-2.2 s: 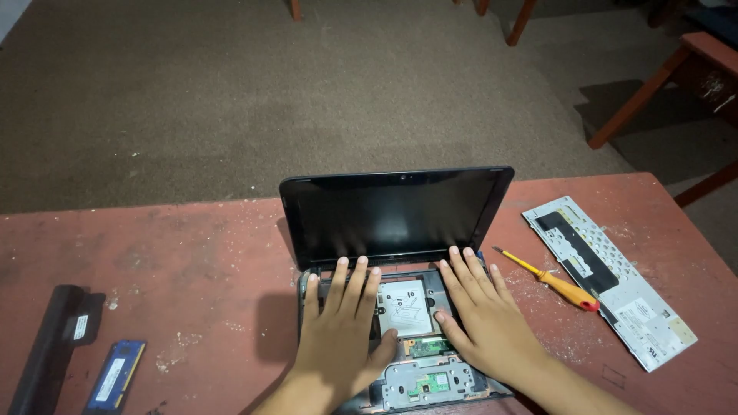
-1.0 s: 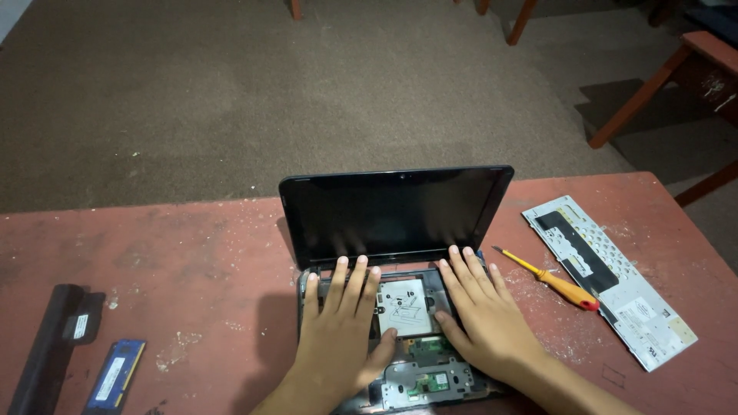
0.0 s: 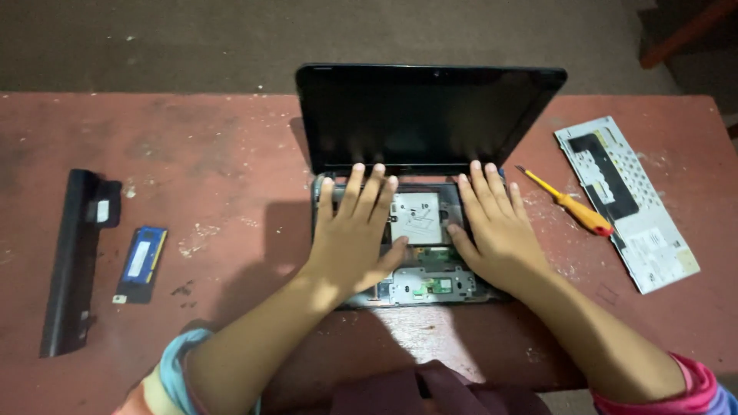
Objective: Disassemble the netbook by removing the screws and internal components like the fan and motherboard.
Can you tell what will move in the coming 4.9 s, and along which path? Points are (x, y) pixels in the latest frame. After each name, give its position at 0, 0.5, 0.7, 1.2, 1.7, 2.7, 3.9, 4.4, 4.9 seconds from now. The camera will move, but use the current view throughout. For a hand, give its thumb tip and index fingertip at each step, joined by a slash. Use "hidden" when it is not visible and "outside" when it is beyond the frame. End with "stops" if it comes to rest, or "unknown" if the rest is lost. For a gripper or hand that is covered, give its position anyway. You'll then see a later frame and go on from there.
yellow screwdriver with red cap: (573, 206) (573, 206) (573, 206) (573, 206) (564, 184) (626, 196) (586, 198) (592, 198) (725, 210)
left hand: (404, 239)/(393, 178) (402, 238)/(394, 175) (402, 238)/(397, 177) (407, 234)/(400, 180) (436, 301)/(430, 228) (433, 302)/(436, 225) (440, 297)/(430, 224) (444, 293)/(431, 219) (439, 280)/(437, 213)
right hand: (451, 229)/(459, 178) (450, 228)/(458, 176) (451, 228)/(460, 176) (458, 222)/(460, 173) (561, 193)/(554, 179) (602, 185)/(615, 149) (569, 186)/(563, 180) (572, 185)/(571, 182) outside/(685, 140)

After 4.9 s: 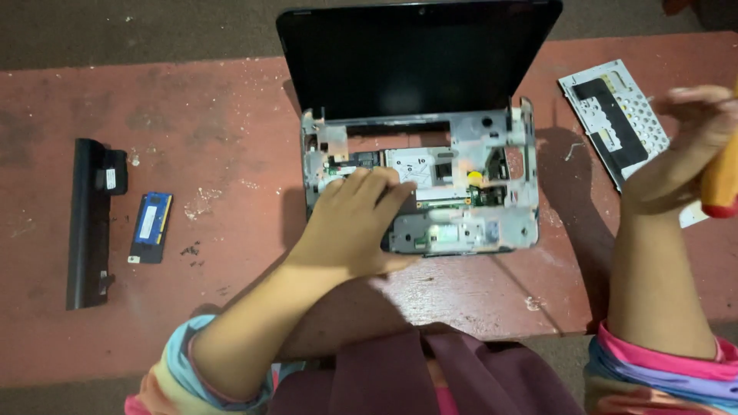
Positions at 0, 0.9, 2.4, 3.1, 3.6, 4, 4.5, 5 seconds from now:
yellow screwdriver with red cap: (722, 173) (478, 210) (494, 134) (489, 146) stops
left hand: (413, 258)/(409, 189) (418, 255)/(417, 183) (424, 253)/(421, 177) (426, 247)/(419, 173) stops
right hand: (737, 121)/(680, 96) (457, 267)/(465, 203) (473, 164)/(481, 130) (469, 170)/(475, 142) (466, 174)/(473, 148) (463, 170)/(487, 142) (464, 171)/(489, 136) (456, 171)/(491, 138)

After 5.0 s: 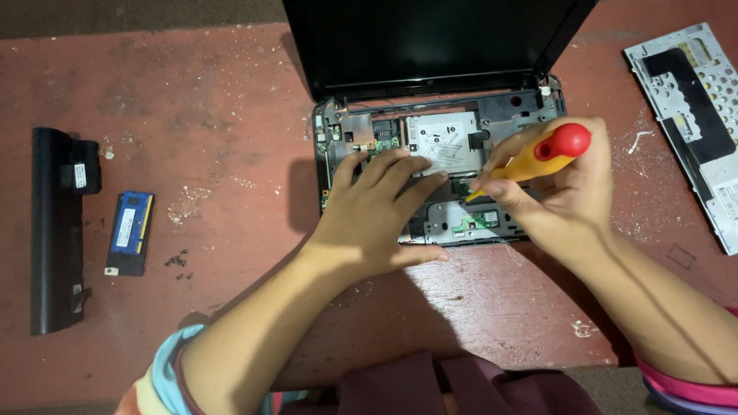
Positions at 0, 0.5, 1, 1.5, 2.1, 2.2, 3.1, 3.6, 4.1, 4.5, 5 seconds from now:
yellow screwdriver with red cap: (533, 160) (527, 169) (508, 174) (523, 161) (531, 166) (524, 167) (533, 181) (525, 164) (504, 154) (539, 174) (532, 162)
right hand: (485, 181)/(532, 141) (482, 190)/(525, 169) (476, 204)/(481, 169) (497, 184)/(483, 202) (491, 191)/(478, 172) (486, 200)/(479, 180) (482, 192)/(504, 179) (482, 190)/(506, 151) (488, 181)/(475, 142) (489, 196)/(505, 189) (490, 193)/(502, 155)

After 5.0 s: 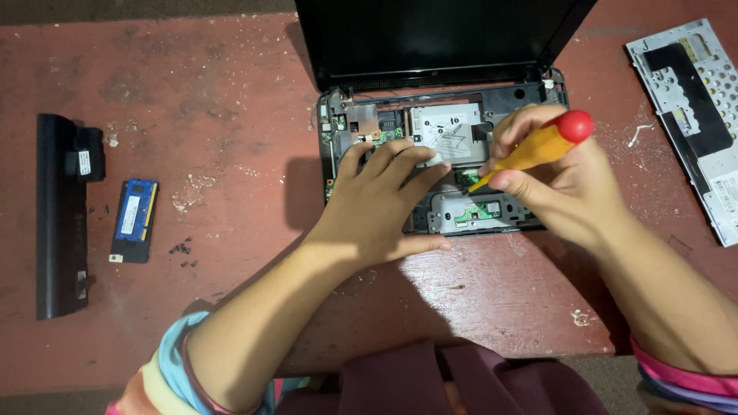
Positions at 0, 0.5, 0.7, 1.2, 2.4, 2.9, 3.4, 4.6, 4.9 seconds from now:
yellow screwdriver with red cap: (536, 149) (530, 143) (540, 154) (533, 154) (533, 135) (550, 152) (527, 139) (538, 146) (578, 125)
left hand: (445, 248)/(443, 165) (445, 247)/(453, 177) (446, 246)/(452, 197) (446, 245)/(452, 196) (444, 246)/(453, 194) (444, 245)/(453, 193) (443, 246)/(454, 196) (442, 247)/(455, 195) (447, 253)/(449, 183)
right hand: (494, 180)/(506, 142) (507, 169)/(489, 155) (503, 182)/(509, 170) (499, 183)/(502, 157) (514, 167)/(494, 127) (501, 181)/(510, 172) (510, 172)/(493, 148) (514, 174)/(501, 154) (545, 149)/(546, 131)

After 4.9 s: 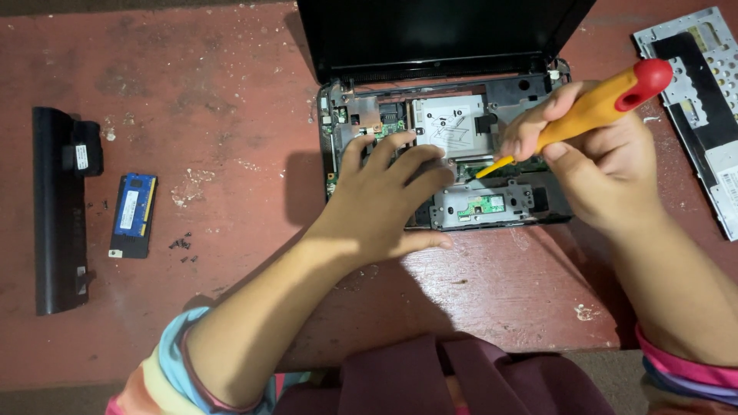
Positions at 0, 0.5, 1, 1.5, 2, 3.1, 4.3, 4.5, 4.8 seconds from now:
yellow screwdriver with red cap: (582, 115) (577, 127) (608, 115) (612, 118) (595, 117) (588, 115) (581, 114) (586, 113) (581, 106)
bunch of tiny black screws: (181, 243) (181, 243) (175, 246) (169, 248) (165, 250) hidden (148, 262) (137, 254) (137, 254)
left hand: (447, 247)/(449, 176) (454, 200)/(448, 195) (236, 180)/(235, 170) (248, 266)/(252, 264) (231, 249)/(231, 256) (203, 281)/(207, 284) (200, 288)/(208, 294) (202, 290)/(205, 291) (230, 229)/(219, 237)
right hand: (547, 141)/(549, 122) (533, 159)/(543, 131) (560, 141)/(575, 117) (563, 140)/(583, 117) (552, 136)/(569, 115) (545, 133)/(562, 114) (545, 135)/(563, 112) (544, 132)/(561, 113) (540, 126)/(554, 106)

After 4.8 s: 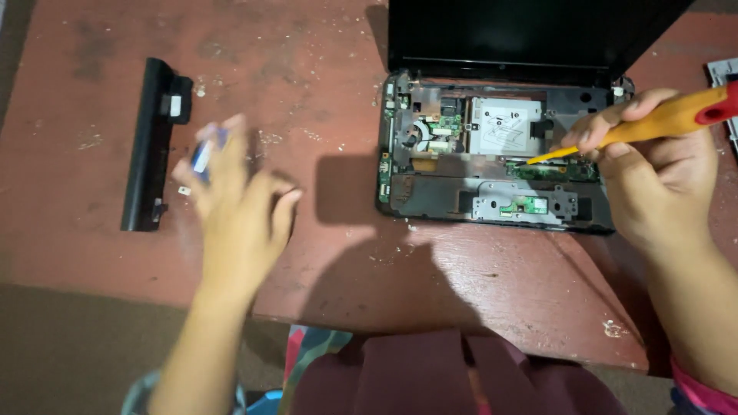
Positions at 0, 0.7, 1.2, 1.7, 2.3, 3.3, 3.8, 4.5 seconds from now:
yellow screwdriver with red cap: (657, 124) (647, 125) (660, 120) (662, 121) (680, 132) (671, 129) (669, 132) (626, 153)
left hand: (295, 193)/(284, 198) (285, 166)/(305, 161) (227, 154)/(218, 121) (212, 146)/(214, 132) (398, 182)/(387, 147) (461, 228)/(486, 158) (463, 227)/(488, 159) (453, 228)/(487, 159)
right hand: (609, 140)/(629, 121) (615, 137)/(638, 120) (627, 140)/(659, 112) (631, 141)/(659, 106) (637, 153)/(655, 125) (627, 148)/(659, 124) (615, 152)/(666, 120) (589, 174)/(591, 151)

